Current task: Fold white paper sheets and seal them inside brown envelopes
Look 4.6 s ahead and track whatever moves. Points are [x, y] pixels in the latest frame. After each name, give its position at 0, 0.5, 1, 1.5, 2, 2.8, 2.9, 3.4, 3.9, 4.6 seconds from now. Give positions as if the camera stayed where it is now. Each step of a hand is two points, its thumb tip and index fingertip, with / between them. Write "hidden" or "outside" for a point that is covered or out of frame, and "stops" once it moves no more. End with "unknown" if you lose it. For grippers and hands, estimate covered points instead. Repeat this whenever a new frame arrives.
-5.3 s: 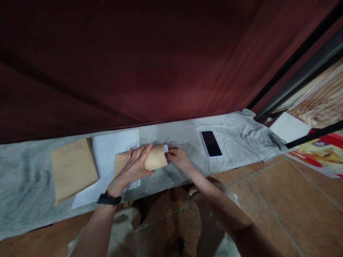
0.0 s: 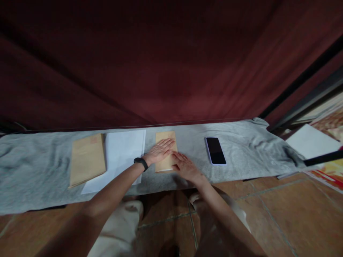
left hand: [171, 151]/[174, 143] [172, 166]/[176, 155] [170, 178]/[175, 167] [170, 175]/[174, 170] [167, 157]/[169, 151] [169, 151]/[173, 143] [169, 153]/[174, 146] [175, 143]/[177, 136] [175, 158]/[178, 149] [170, 173]/[173, 169]
right hand: [173, 166]/[171, 155] [178, 166]/[173, 156] [179, 172]/[174, 160] [178, 167]/[173, 161] [173, 167]/[170, 158] [174, 168]/[170, 158] [175, 169]/[170, 158] [175, 171]/[171, 159] [179, 173]/[172, 163] [181, 171]/[174, 166]

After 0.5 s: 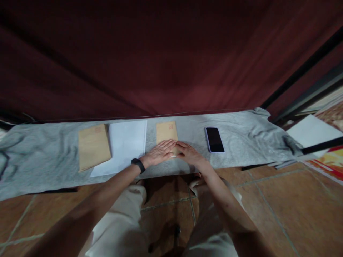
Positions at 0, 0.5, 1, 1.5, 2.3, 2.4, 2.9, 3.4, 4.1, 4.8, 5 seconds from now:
left hand: [172, 154]/[176, 144] [170, 164]/[175, 155] [170, 161]/[174, 157] [167, 145]/[169, 140] [169, 140]/[173, 133] [170, 143]/[174, 136] [175, 133]/[177, 127] [175, 146]/[178, 139] [170, 160]/[173, 157] [167, 156]/[168, 159] [167, 156]/[167, 159]
right hand: [178, 154]/[173, 145] [179, 159]/[174, 149] [177, 155]/[173, 149] [173, 155]/[170, 147] [174, 156]/[170, 147] [174, 156]/[171, 147] [175, 158]/[172, 148] [178, 160]/[172, 152] [181, 159]/[174, 154] stops

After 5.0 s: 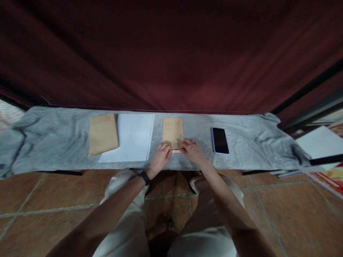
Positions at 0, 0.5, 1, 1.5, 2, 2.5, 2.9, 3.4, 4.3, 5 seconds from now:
left hand: [172, 151]/[172, 154] [170, 150]/[171, 152] [168, 150]/[170, 148] [162, 151]/[165, 144] [181, 158]/[187, 151] [185, 169]/[186, 151] [185, 168]/[184, 151] [184, 167]/[184, 152] [179, 165]/[180, 151] [169, 164]/[168, 149]
right hand: [182, 149]/[181, 150] [181, 148]/[179, 149] [168, 165]/[170, 151] [175, 164]/[177, 151] [184, 128]/[182, 123] [173, 126]/[172, 119] [170, 135]/[166, 128] [169, 138]/[165, 134] [179, 148]/[176, 140] [174, 165]/[175, 150]

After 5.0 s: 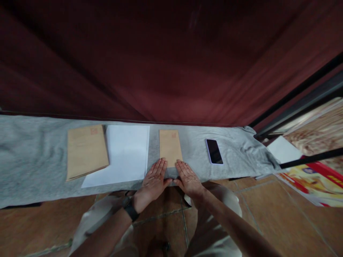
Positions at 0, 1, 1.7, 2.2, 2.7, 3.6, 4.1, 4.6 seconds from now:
left hand: [169, 179]/[166, 163] [176, 160]/[172, 149] [170, 164]/[169, 159] [163, 165]/[164, 159] [183, 183]/[183, 167] [181, 183]/[183, 167] [181, 185]/[184, 168] [177, 184]/[182, 169]
right hand: [175, 181]/[176, 164] [178, 166]/[177, 161] [177, 167]/[173, 171] [174, 160]/[169, 153] [168, 155]/[162, 148] [166, 157]/[160, 150] [168, 142]/[165, 134] [172, 160]/[167, 152]

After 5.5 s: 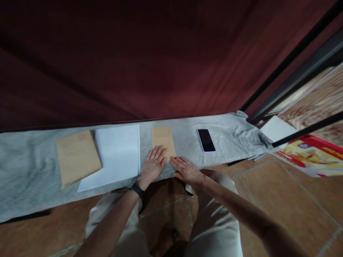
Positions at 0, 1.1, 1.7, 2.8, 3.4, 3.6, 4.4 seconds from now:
left hand: [165, 159]/[167, 149] [173, 146]/[172, 137] [168, 174]/[168, 162] [169, 175]/[169, 164] [165, 177]/[165, 164] [163, 176]/[163, 164] [157, 166]/[158, 157]
right hand: [174, 175]/[170, 163] [178, 174]/[174, 161] [177, 175]/[174, 161] [174, 171]/[169, 162] [167, 167]/[165, 159] [169, 171]/[168, 161] unknown

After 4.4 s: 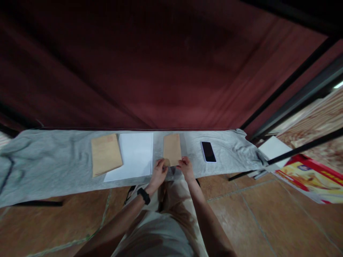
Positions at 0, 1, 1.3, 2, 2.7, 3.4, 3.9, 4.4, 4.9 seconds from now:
left hand: [166, 168]/[167, 161] [173, 164]/[170, 162] [171, 166]/[168, 163] [170, 164]/[167, 163] [177, 163]/[175, 162] [171, 165]/[169, 158] [183, 157]/[182, 149] [181, 151]/[181, 144] [173, 170]/[173, 163]

